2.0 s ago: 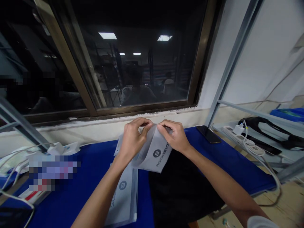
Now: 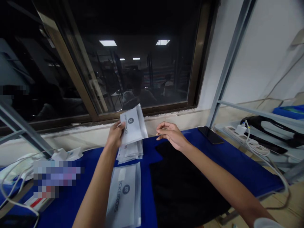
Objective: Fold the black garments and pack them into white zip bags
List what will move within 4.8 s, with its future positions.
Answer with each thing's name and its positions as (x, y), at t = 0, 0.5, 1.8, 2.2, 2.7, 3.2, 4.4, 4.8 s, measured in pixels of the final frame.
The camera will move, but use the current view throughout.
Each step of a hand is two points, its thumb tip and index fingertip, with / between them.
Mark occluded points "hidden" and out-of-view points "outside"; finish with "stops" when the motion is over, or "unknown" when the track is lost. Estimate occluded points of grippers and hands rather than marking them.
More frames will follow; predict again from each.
white ROCKBROS zip bag: (133, 125) (132, 141) (130, 142) stops
black garment: (185, 185) (185, 185) (171, 155) (171, 157) (167, 155) (169, 156) (176, 171) (177, 170)
left hand: (127, 124)/(127, 122) (134, 132)/(130, 127) (165, 145)/(162, 143) (164, 141)/(160, 138) (162, 138)/(160, 135) (177, 173)/(176, 163) (168, 149)/(163, 148) (162, 151)/(168, 154)
right hand: (157, 130)/(159, 130) (158, 130)/(160, 130) (166, 126)/(166, 126) (168, 124)/(167, 123) (174, 126)/(174, 123) (180, 149)/(180, 144) (184, 152)/(181, 144) (194, 153)/(190, 154)

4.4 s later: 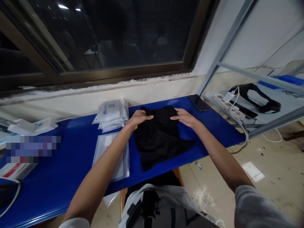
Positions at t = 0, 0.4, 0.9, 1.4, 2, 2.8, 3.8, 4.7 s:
black garment: (161, 137) (162, 137) (157, 136) (165, 128) (163, 144) (164, 144) (159, 142) (148, 147)
left hand: (155, 117)/(149, 117) (148, 120)/(154, 122) (152, 125)/(154, 119) (149, 132)/(155, 130) (138, 141)/(143, 136) (151, 157)/(154, 141) (146, 151)/(157, 144) (151, 167)/(156, 157)
right hand: (170, 120)/(168, 112) (179, 120)/(176, 121) (179, 112)/(176, 112) (180, 122)/(174, 123) (188, 129)/(186, 131) (187, 138)/(190, 140) (184, 147)/(178, 150) (138, 141)/(135, 141)

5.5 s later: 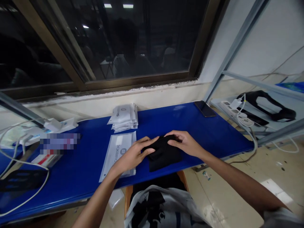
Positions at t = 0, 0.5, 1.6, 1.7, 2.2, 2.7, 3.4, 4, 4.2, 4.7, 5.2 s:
white ROCKBROS zip bag: (118, 155) (118, 155) (122, 148) (127, 146) (134, 152) (143, 156) (147, 153) (148, 152) (135, 144) (144, 144) (146, 151)
black garment: (163, 153) (160, 152) (158, 153) (154, 159) (154, 137) (161, 152) hidden hidden hidden (141, 136) hidden
left hand: (154, 149)/(160, 137) (153, 143)/(157, 139) (126, 157)/(131, 150) (131, 158)/(134, 145) (152, 166)/(159, 145) (142, 148)/(139, 145) (150, 155)/(142, 145) (148, 149)/(143, 145) (136, 142)/(131, 138) (120, 133)/(113, 127) (154, 132)/(155, 136)
right hand: (167, 142)/(165, 140) (166, 143)/(164, 139) (152, 148)/(151, 141) (149, 154)/(148, 150) (148, 143)/(147, 140) (149, 154)/(152, 147) (149, 150)/(149, 144) (147, 149)/(144, 134) (159, 132)/(155, 122) (160, 132)/(157, 134) (162, 133)/(158, 140)

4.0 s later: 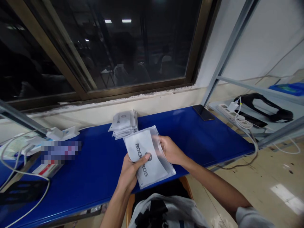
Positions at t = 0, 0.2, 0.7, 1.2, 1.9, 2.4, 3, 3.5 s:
white ROCKBROS zip bag: (149, 157) (137, 149) (145, 149) (148, 156) (156, 156) (124, 117) (131, 107) (131, 112)
stack of white zip bags: (124, 130) (124, 130) (124, 130) (124, 130) (124, 130) (124, 130) (126, 116) (130, 119)
left hand: (149, 154)/(145, 150) (137, 148)/(133, 144) (122, 140)/(115, 134) (155, 137)/(156, 141) (147, 128)/(149, 130) (114, 109)/(115, 115) (125, 102)/(125, 100) (132, 115)/(129, 109)
right hand: (148, 154)/(145, 139) (159, 137)/(155, 128) (161, 137)/(158, 139) (162, 138)/(158, 145) (159, 150)/(161, 146) (126, 112)/(130, 109) (133, 103)/(135, 100) (135, 120)/(135, 104)

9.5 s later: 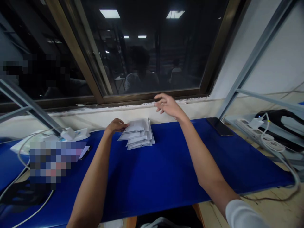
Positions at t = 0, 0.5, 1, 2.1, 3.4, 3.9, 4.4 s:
white ROCKBROS zip bag: (136, 125) (136, 126) (140, 122) outside outside (175, 203) (141, 176)
black garment: hidden hidden hidden hidden hidden (182, 209) (186, 173)
left hand: (131, 125)/(126, 126) (131, 121)/(128, 124) (134, 104)/(134, 102) unknown
right hand: (153, 104)/(154, 100) (146, 124)/(144, 122) (145, 107)/(141, 107) outside outside (183, 222)/(178, 215) (191, 170)/(189, 164)

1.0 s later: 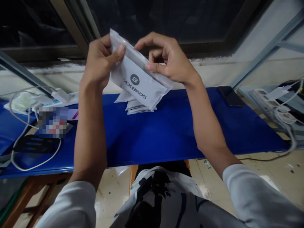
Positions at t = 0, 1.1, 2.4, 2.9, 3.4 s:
white ROCKBROS zip bag: (138, 76) (130, 199) (165, 197) (174, 159) (140, 137)
black garment: hidden hidden hidden (181, 163) (185, 137)
right hand: (145, 47)/(140, 49) (175, 216)/(166, 209) (184, 195)/(179, 193) (181, 172)/(176, 167) (192, 133)/(189, 129)

